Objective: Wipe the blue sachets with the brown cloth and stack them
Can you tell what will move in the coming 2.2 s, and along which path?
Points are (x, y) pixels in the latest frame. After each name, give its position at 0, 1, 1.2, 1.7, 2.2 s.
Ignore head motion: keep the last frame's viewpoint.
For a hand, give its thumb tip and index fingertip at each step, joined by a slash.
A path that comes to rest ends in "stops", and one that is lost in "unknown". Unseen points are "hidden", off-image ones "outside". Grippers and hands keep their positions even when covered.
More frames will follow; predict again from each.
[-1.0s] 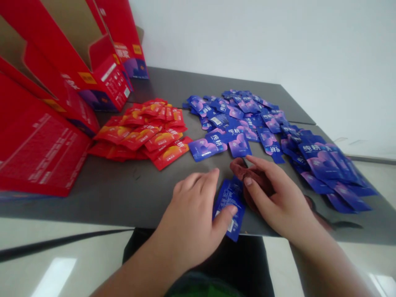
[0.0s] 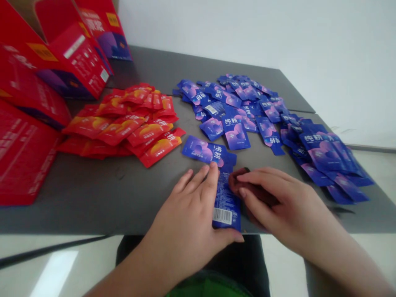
brown cloth: (263, 191) (253, 185) (253, 209) (256, 213) (255, 192)
right hand: (242, 192)/(234, 186) (236, 177)/(230, 177) (236, 205)/(225, 204) (227, 207)/(224, 214) (235, 186)/(228, 184)

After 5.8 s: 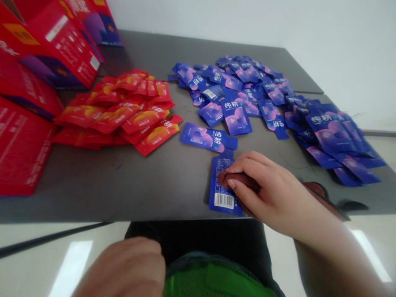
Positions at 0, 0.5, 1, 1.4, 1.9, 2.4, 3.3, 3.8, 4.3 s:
brown cloth: (254, 185) (254, 184) (255, 184) (256, 181) (259, 201) (252, 170) (254, 172) (299, 194) (285, 191)
blue sachet: (226, 185) (226, 185) (226, 185) (225, 186) (221, 187) (225, 193) (228, 196) (265, 182) hidden
right hand: (233, 181)/(227, 179) (234, 180)/(226, 178) (236, 181)/(229, 177) (238, 179)/(229, 169) (228, 207)/(221, 211) (229, 164)/(224, 166) (230, 160)/(226, 163) (328, 175)/(293, 130) unknown

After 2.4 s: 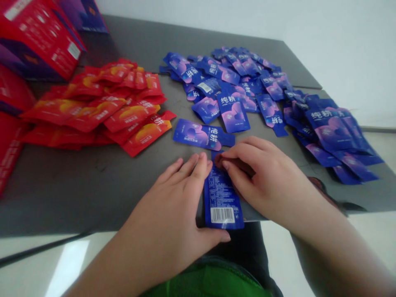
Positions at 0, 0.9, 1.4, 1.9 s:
brown cloth: (251, 172) (253, 173) (308, 204) (286, 194)
blue sachet: (222, 196) (226, 199) (269, 191) hidden
left hand: (224, 231)/(209, 158) (233, 232)/(222, 177) (260, 235)/(262, 180) (285, 211)/(277, 166)
right hand: (227, 165)/(221, 167) (227, 160)/(223, 163) (345, 183)/(300, 128) unknown

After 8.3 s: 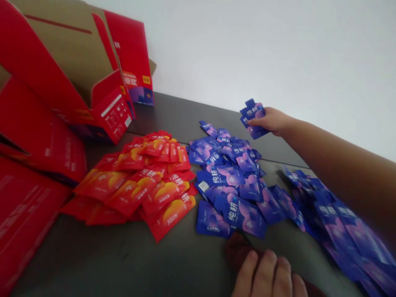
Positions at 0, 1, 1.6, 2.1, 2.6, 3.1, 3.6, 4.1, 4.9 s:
brown cloth: (254, 260) (279, 278) outside (262, 270) outside stops
blue sachet: (213, 219) (220, 244) (227, 258) (232, 277) (224, 285) (223, 288) (222, 286) (221, 284) (228, 283)
stack of blue sachets: (340, 231) (340, 231) (340, 231) (340, 231) (333, 223) (327, 217) (327, 214) (323, 212) (338, 233)
blue sachet: (288, 206) (288, 206) (288, 206) (288, 206) (288, 206) (288, 206) (288, 206) (288, 206) (272, 188)
left hand: (297, 282)/(293, 276) outside/(239, 292) outside/(230, 235) outside/(241, 244) outside/(246, 255) outside/(245, 254) outside/(245, 253) outside/(244, 253) outside/(245, 253)

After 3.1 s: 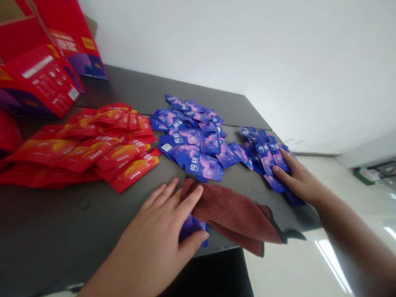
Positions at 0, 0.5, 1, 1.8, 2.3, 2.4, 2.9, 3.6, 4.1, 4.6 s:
brown cloth: (234, 214) (234, 214) (234, 214) (234, 214) (234, 214) (234, 214) (214, 251) (227, 198) (214, 214) (207, 260)
blue sachet: (194, 226) (193, 225) (193, 224) (198, 221) (199, 217) (199, 218) (203, 215) (201, 226) (198, 229) (201, 221)
stack of blue sachets: (273, 162) (271, 158) (266, 153) (268, 156) stops
blue sachet: (241, 155) (241, 155) (241, 155) (230, 143) hidden hidden hidden hidden hidden hidden
left hand: (200, 227)/(201, 187) (200, 227)/(201, 187) (201, 227)/(200, 187) (203, 228)/(201, 187) (203, 234)/(187, 176) (205, 240)/(187, 176) (202, 245)/(193, 188) (202, 271)/(193, 196) (201, 265)/(191, 191) (194, 250)/(194, 196)
right hand: (272, 166)/(280, 149) (283, 185)/(291, 162) (263, 177)/(278, 153) (242, 144)/(235, 137) (214, 133)/(201, 125) (212, 172)/(199, 158) (213, 253)/(193, 239) (213, 203)/(205, 198) (204, 220)/(197, 220) (201, 269)/(189, 266)

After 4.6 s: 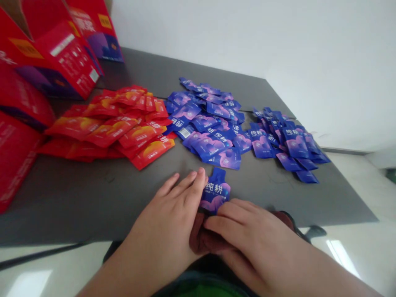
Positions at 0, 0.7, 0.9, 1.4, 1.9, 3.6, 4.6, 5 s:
brown cloth: (223, 238) (252, 191) (263, 188) (226, 225) (234, 198) (266, 207) (266, 207) (240, 189)
blue sachet: (213, 205) (217, 200) (206, 191) (212, 205) (206, 211) (337, 116) hidden hidden
blue sachet: hidden hidden hidden hidden hidden hidden (215, 144) (212, 166)
left hand: (208, 228)/(210, 179) (234, 236)/(235, 211) (206, 206)/(223, 185) (214, 236)/(209, 176) (209, 246)/(206, 175) (234, 166)/(224, 140) (231, 151)/(221, 133) unknown
right hand: (217, 245)/(206, 240) (240, 174)/(236, 168) (256, 171)/(254, 163) (217, 226)/(212, 227) (219, 189)/(219, 193) (319, 120)/(321, 111) (271, 139)/(262, 133) (225, 216)/(230, 170)

